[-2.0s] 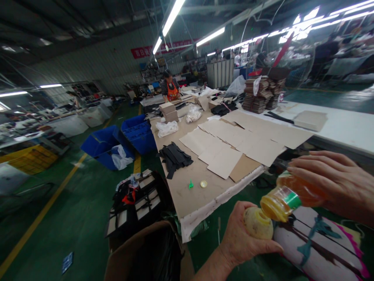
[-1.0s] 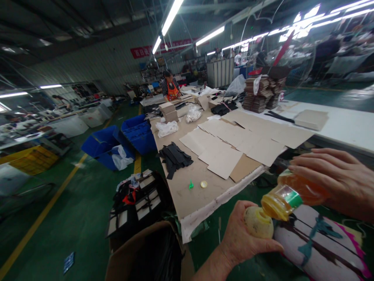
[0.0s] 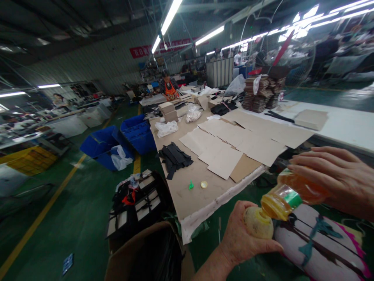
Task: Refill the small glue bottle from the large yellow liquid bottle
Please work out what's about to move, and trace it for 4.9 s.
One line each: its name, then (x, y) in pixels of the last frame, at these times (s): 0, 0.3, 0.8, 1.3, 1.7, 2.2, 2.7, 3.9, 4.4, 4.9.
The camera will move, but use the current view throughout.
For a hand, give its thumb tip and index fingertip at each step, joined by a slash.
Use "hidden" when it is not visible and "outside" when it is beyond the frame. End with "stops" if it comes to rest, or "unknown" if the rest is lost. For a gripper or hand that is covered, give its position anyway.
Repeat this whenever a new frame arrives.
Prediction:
right hand: (302, 185)/(287, 173) (306, 184)/(289, 173) (308, 183)/(290, 172) (308, 185)/(290, 172) (307, 183)/(290, 171) (307, 184)/(290, 173) (310, 185)/(291, 174) (313, 180)/(292, 173) (307, 179)/(288, 172) (309, 179)/(291, 172)

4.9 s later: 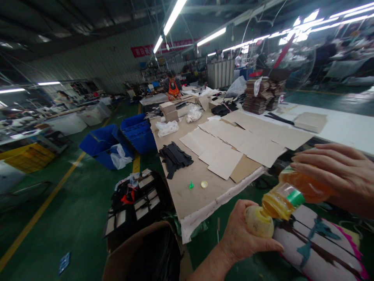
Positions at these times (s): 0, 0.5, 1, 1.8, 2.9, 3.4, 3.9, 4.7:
small translucent glue bottle: (259, 222) (260, 224) (259, 224) (259, 224) (257, 221) (256, 218) (254, 214) (245, 211)
large yellow liquid bottle with green label: (296, 190) (298, 191) (298, 191) (297, 191) (294, 190) (292, 187) (289, 185) (279, 185)
right hand: (310, 179)/(292, 172) (312, 180)/(293, 172) (312, 180)/(294, 172) (313, 178)/(292, 172) (309, 178)/(289, 171) (305, 179)/(288, 169) (303, 176)/(286, 167) (291, 176)/(276, 167)

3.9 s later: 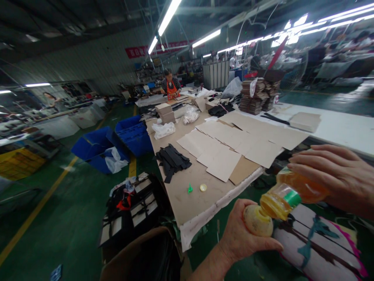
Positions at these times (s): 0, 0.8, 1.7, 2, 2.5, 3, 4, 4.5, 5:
small translucent glue bottle: (258, 222) (248, 219) (247, 220) (249, 220) stops
large yellow liquid bottle with green label: (294, 190) (284, 191) (284, 193) (288, 194) stops
left hand: (287, 256)/(257, 210) (272, 253)/(248, 207) (271, 255)/(248, 208) (275, 257)/(250, 209) stops
right hand: (308, 181)/(289, 172) (296, 182)/(279, 172) (297, 183)/(281, 174) (301, 184)/(283, 173) (303, 182)/(285, 172) stops

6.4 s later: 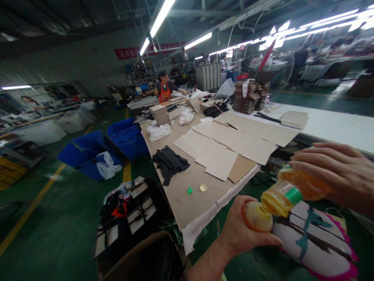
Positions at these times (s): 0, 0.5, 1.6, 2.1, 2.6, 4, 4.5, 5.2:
left hand: (285, 251)/(256, 205) (285, 249)/(256, 204) (290, 257)/(259, 207) (288, 255)/(258, 206) (288, 250)/(258, 205) (292, 255)/(260, 206) (291, 253)/(260, 206) (291, 250)/(260, 205)

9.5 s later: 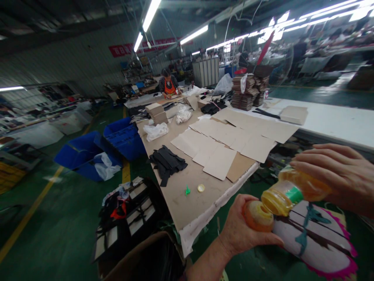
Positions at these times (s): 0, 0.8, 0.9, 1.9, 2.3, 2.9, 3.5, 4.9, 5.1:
small translucent glue bottle: (258, 216) (260, 216) (260, 216) (256, 215) (250, 215) (252, 218) (262, 220) (277, 223) (277, 224)
large yellow liquid bottle with green label: (295, 187) (297, 187) (297, 187) (294, 188) (289, 189) (294, 194) (305, 192) (320, 191) (322, 192)
left hand: (288, 251)/(258, 204) (290, 252)/(259, 204) (289, 251)/(259, 204) (284, 250)/(257, 203) (275, 249)/(252, 203) (278, 255)/(254, 206) (293, 259)/(262, 207) (315, 263)/(275, 208) (316, 264)/(275, 208)
right hand: (308, 178)/(290, 169) (313, 176)/(293, 169) (314, 175)/(293, 169) (310, 176)/(290, 168) (305, 178)/(286, 169) (314, 182)/(290, 172) (323, 180)/(300, 170) (338, 178)/(314, 170) (341, 180)/(317, 172)

